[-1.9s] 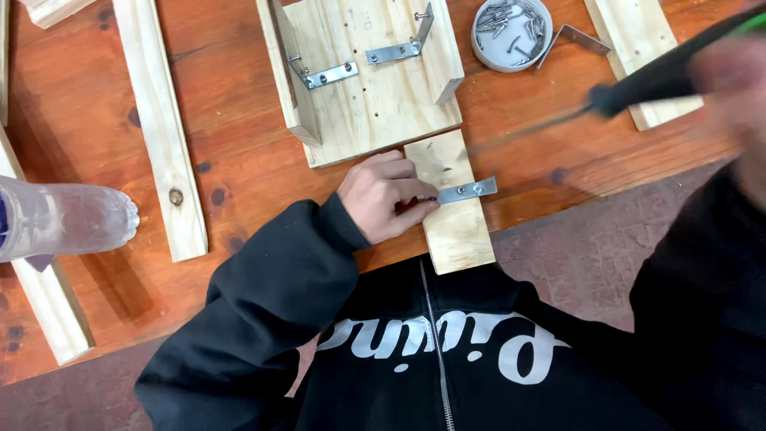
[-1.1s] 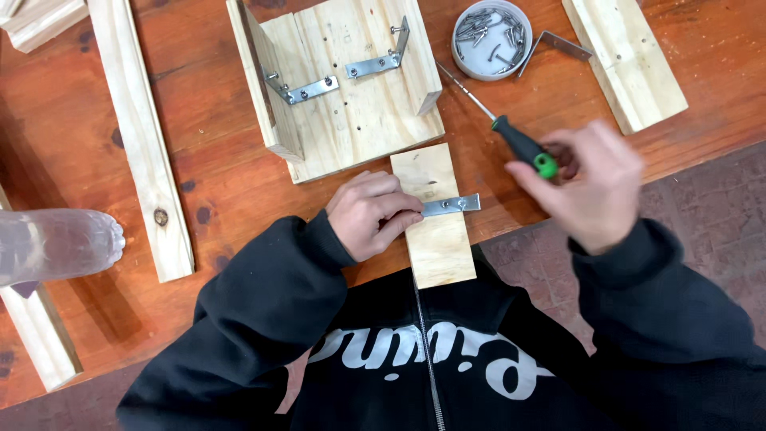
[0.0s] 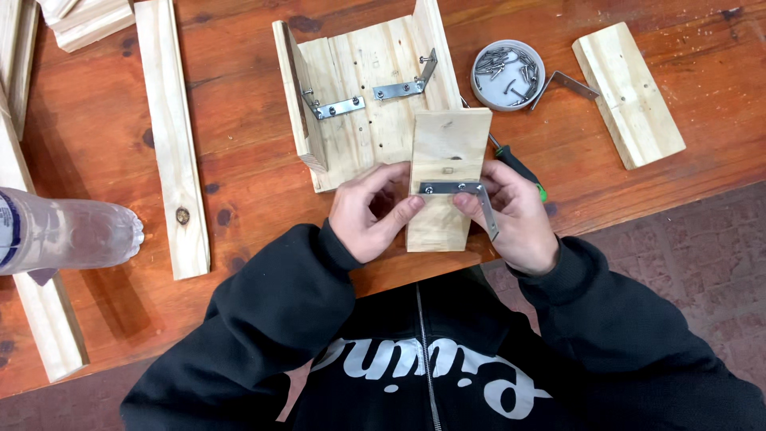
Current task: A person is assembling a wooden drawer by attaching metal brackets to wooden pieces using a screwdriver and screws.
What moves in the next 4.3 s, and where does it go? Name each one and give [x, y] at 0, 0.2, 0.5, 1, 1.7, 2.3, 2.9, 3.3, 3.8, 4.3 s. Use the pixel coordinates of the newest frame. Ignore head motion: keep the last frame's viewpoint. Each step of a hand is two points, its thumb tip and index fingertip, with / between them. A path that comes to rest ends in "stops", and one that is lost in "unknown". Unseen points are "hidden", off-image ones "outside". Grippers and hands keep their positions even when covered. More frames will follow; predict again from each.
short wooden panel with metal bracket: [446, 180] [442, 185] [436, 191] [421, 207] [431, 196] [475, 51] [446, 25] [378, 61] [378, 90] [379, 105]
partly assembled wooden drawer: [371, 102] [371, 102] [371, 102] [371, 102] [371, 102] [368, 104] [385, 147] [393, 186] [398, 136] [398, 136]
left hand: [420, 196]/[414, 174] [416, 197]/[418, 193] [413, 190]/[421, 186] [416, 195]/[423, 190] [367, 164]/[398, 165] [426, 196]/[395, 136] [441, 255]/[403, 186] [450, 274]/[399, 238] [453, 250]/[399, 182] [451, 246]/[400, 183]
right hand: [452, 194]/[454, 163] [448, 198]/[449, 168] [447, 215]/[447, 171] [433, 207]/[432, 171] [461, 200]/[459, 159] [489, 92]/[539, 54] [463, 49]/outside [397, 80]/[394, 40] [389, 107]/[390, 78] [393, 116]/[386, 86]

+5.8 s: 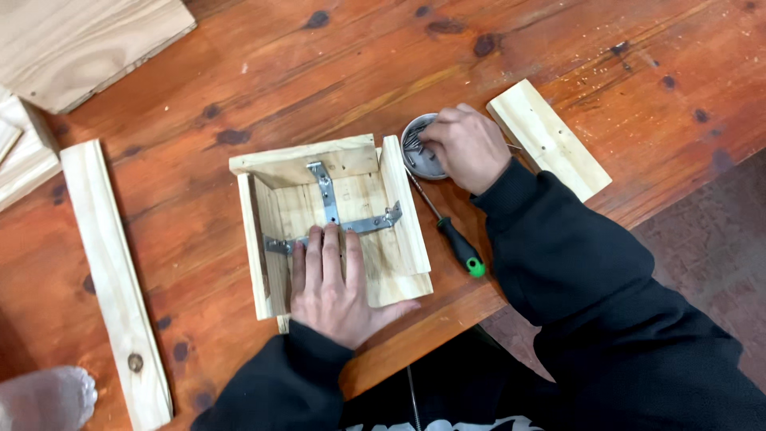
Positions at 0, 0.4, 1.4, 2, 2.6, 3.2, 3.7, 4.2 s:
green and black screwdriver: [445, 225] [445, 225] [445, 225] [445, 225] [445, 225] [445, 225] [390, 202] [294, 160]
small metal screw: hidden hidden [389, 160] [330, 220] [327, 221] stops
left hand: [425, 303]/[347, 233] [422, 302]/[344, 234] [412, 298]/[340, 233] stops
right hand: [428, 143]/[420, 139] [432, 144]/[419, 144] [390, 154]/[383, 157] [335, 213]/[335, 221] [334, 214]/[347, 210] [455, 265]/[449, 207] unknown

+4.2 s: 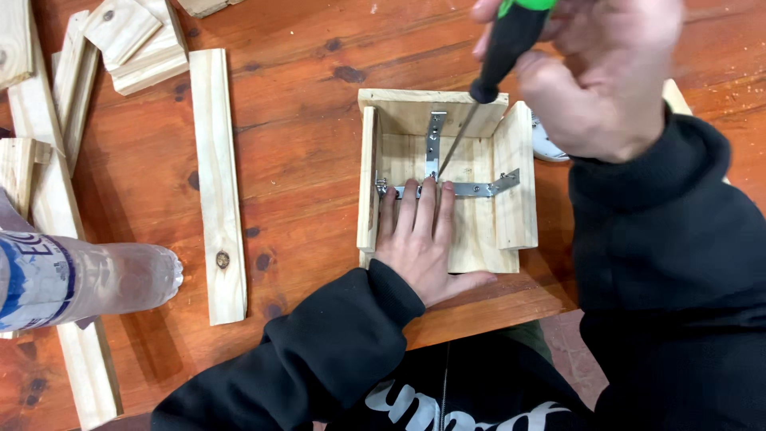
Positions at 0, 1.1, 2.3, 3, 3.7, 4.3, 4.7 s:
green and black screwdriver: [486, 87] [484, 106] [488, 108] [489, 98] [489, 95] [478, 96] [477, 105]
right hand: [516, 36]/outside [522, 56]/[497, 34] [509, 87]/[520, 26] [461, 122]/[525, 53] [463, 117]/[510, 55] [474, 87]/[484, 29] [480, 95]/[469, 47]

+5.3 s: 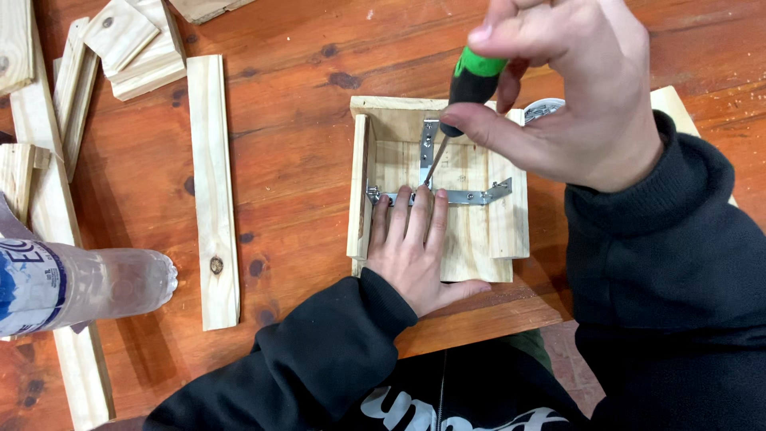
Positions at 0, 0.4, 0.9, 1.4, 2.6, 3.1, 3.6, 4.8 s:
green and black screwdriver: [456, 120] [449, 114] [448, 117] [464, 137] [453, 130] [445, 125] [731, 122] [478, 96]
right hand: [449, 112]/[485, 46] [442, 107]/[473, 38] [461, 101]/[475, 35] [496, 103]/[508, 40] [482, 80]/[468, 37] [458, 85]/[461, 36] outside [521, 148]/[518, 145]

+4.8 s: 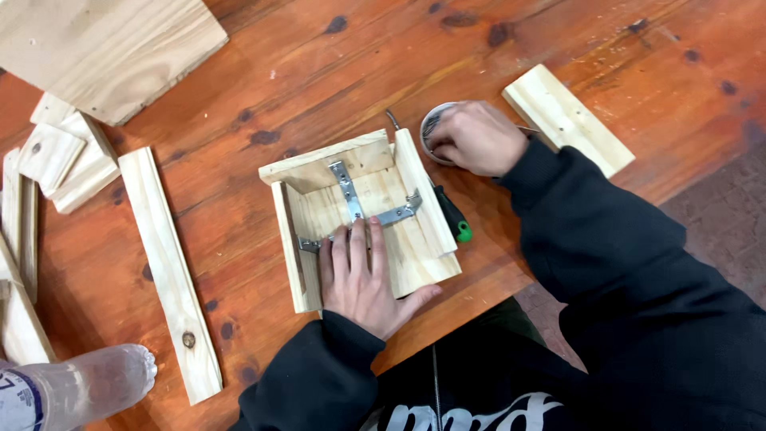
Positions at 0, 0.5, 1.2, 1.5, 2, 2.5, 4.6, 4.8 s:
green and black screwdriver: [439, 194] [439, 194] [439, 194] [439, 194] [439, 194] [439, 194] [295, 117] [308, 117]
small metal screw: hidden [433, 199] [382, 253] [346, 193] hidden hidden [307, 192] [316, 190]
left hand: [441, 291]/[372, 220] [438, 286]/[394, 240] [397, 261]/[378, 249] [429, 277]/[359, 216] [420, 257]/[362, 216] [421, 259]/[359, 216] [418, 256]/[365, 208] [416, 258]/[367, 210]
right hand: [436, 150]/[434, 149] [440, 209]/[437, 208] [387, 259]/[381, 248] [357, 187]/[352, 192] [364, 179]/[367, 189] [360, 191]/[363, 192] [321, 97]/[292, 56] [330, 75]/[288, 43]

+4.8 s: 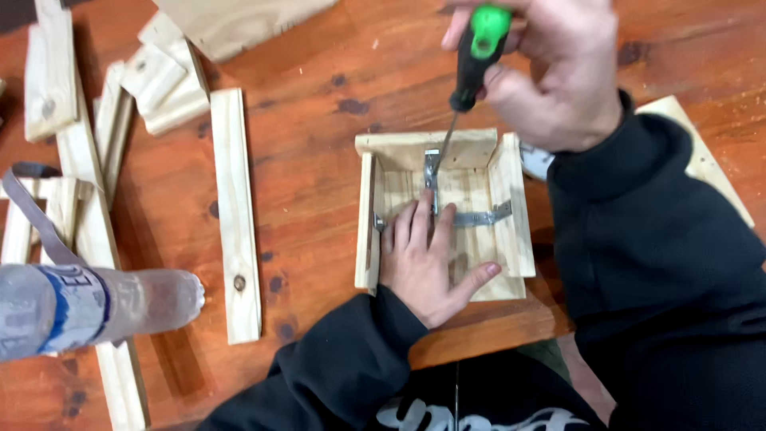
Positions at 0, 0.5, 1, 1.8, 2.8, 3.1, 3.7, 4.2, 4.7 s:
green and black screwdriver: [463, 98] [460, 102] [459, 100] hidden [429, 135] [438, 126] [434, 114] [430, 118] [430, 122]
small metal screw: [433, 176] [429, 179] [427, 181] hidden [420, 185] stops
right hand: [490, 56]/[463, 13] [482, 62]/[466, 43] [484, 59]/[472, 44] unknown

